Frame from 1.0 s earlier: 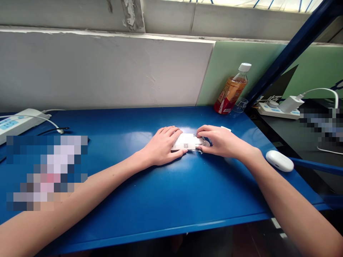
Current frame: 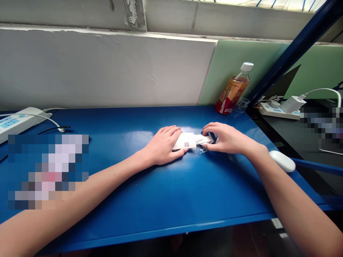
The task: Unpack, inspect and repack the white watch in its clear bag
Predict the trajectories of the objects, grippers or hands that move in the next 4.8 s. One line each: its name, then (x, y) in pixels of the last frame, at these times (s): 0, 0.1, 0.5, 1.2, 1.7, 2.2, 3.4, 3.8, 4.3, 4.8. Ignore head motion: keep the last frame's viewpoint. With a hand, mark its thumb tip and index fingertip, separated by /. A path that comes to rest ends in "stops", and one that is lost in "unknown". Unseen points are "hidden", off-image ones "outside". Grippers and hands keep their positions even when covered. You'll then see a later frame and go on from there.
white wristwatch: (205, 139) (205, 139) (204, 138) (211, 135) (214, 120) (209, 120) (184, 119) (189, 123) (190, 125) (194, 120)
clear plastic bag with white insert: (185, 141) (185, 141) (185, 141) (185, 141) (185, 141) (174, 140) stops
left hand: (187, 150)/(184, 135) (187, 150)/(184, 134) (187, 150)/(185, 134) (187, 150)/(184, 134) (187, 150)/(184, 134) (177, 126)/(179, 122) (190, 134)/(200, 146) (197, 143)/(203, 151) (196, 145)/(205, 153) (201, 146)/(210, 155)
right hand: (204, 146)/(202, 138) (204, 145)/(201, 137) (200, 144)/(196, 138) (205, 141)/(200, 137) (211, 124)/(208, 120) (209, 123)/(203, 120) (182, 110)/(170, 115) (183, 121)/(173, 118) (185, 121)/(172, 122) (188, 117)/(177, 115)

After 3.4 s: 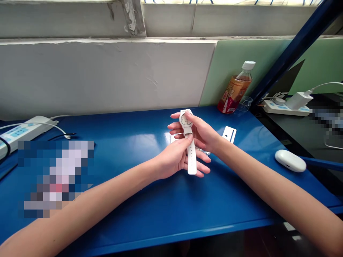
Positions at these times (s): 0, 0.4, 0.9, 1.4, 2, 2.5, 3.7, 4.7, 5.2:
white wristwatch: (186, 121) (192, 125) (194, 127) (197, 122) (193, 124) (193, 125) (193, 121) stops
left hand: (193, 136)/(204, 148) (201, 145)/(208, 152) (201, 147)/(209, 154) (205, 148)/(215, 157) (203, 148)/(214, 157) (200, 147)/(214, 155) (199, 146)/(211, 154) (203, 145)/(214, 155) (202, 141)/(216, 153)
right hand: (184, 112)/(173, 118) (186, 123)/(176, 121) (188, 123)/(175, 124) (190, 119)/(180, 117) (196, 113)/(177, 125) (197, 112)/(176, 119) (198, 112)/(177, 123) (198, 113)/(177, 122) (193, 119)/(177, 120)

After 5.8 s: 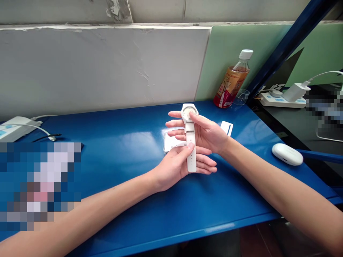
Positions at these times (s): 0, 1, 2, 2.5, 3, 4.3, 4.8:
left hand: (197, 141)/(212, 154) (197, 141)/(209, 155) (197, 149)/(207, 149) (199, 151)/(209, 152) (194, 144)/(206, 150) (197, 148)/(207, 147) (197, 146)/(208, 144)
right hand: (186, 115)/(171, 115) (185, 116)/(171, 118) (186, 118)/(171, 117) (185, 120)/(170, 120) (192, 109)/(170, 118) (192, 110)/(171, 117) (195, 106)/(176, 111)

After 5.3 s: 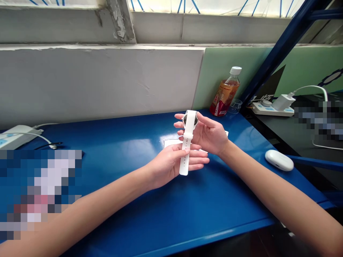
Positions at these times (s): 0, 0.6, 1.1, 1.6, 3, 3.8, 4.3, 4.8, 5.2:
white wristwatch: (190, 121) (198, 118) (190, 129) (195, 137) (197, 137) (202, 137) (196, 142) (194, 143) (192, 143)
clear plastic bag with white insert: (173, 143) (173, 143) (173, 143) (173, 143) (173, 143) (183, 146) stops
left hand: (193, 149)/(201, 148) (174, 127)/(195, 136) (194, 143)/(197, 142) (203, 151)/(205, 157) (185, 147)/(190, 130) (186, 154)/(187, 138) stops
right hand: (196, 114)/(178, 116) (203, 105)/(197, 111) (189, 116)/(180, 126) (198, 111)/(179, 119) (198, 132)/(196, 134) (206, 132)/(203, 134) (199, 138)/(199, 137) (198, 146)/(195, 142) (198, 144)/(195, 141)

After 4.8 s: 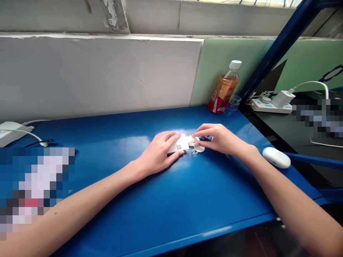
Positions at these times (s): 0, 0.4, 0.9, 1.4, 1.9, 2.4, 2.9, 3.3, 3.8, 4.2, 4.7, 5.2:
white wristwatch: (190, 141) (188, 141) (187, 142) (185, 142) (184, 143) stops
right hand: (195, 144)/(191, 139) (195, 142)/(192, 139) (193, 140)/(191, 139) (198, 142)/(187, 136) (198, 148)/(183, 128) (202, 132)/(194, 128) (195, 139)/(187, 137) (191, 146)/(187, 142) (191, 150)/(185, 147) (192, 147)/(185, 148) (192, 148)/(182, 149) (191, 156)/(181, 146)

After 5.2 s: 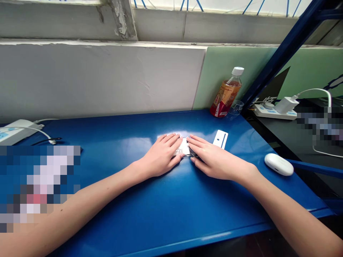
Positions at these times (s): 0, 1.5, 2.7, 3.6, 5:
white wristwatch: (184, 146) (184, 147) (188, 146) (195, 140) (190, 150)
clear plastic bag with white insert: (183, 147) (182, 147) (188, 148) (191, 143) (190, 153)
left hand: (184, 155)/(185, 140) (185, 155)/(185, 141) (184, 157)/(191, 138) (178, 150)/(182, 130) (187, 168)/(185, 138)
right hand: (192, 159)/(183, 149) (185, 156)/(183, 148) (198, 142)/(192, 141) (202, 129)/(200, 130) (194, 156)/(188, 136)

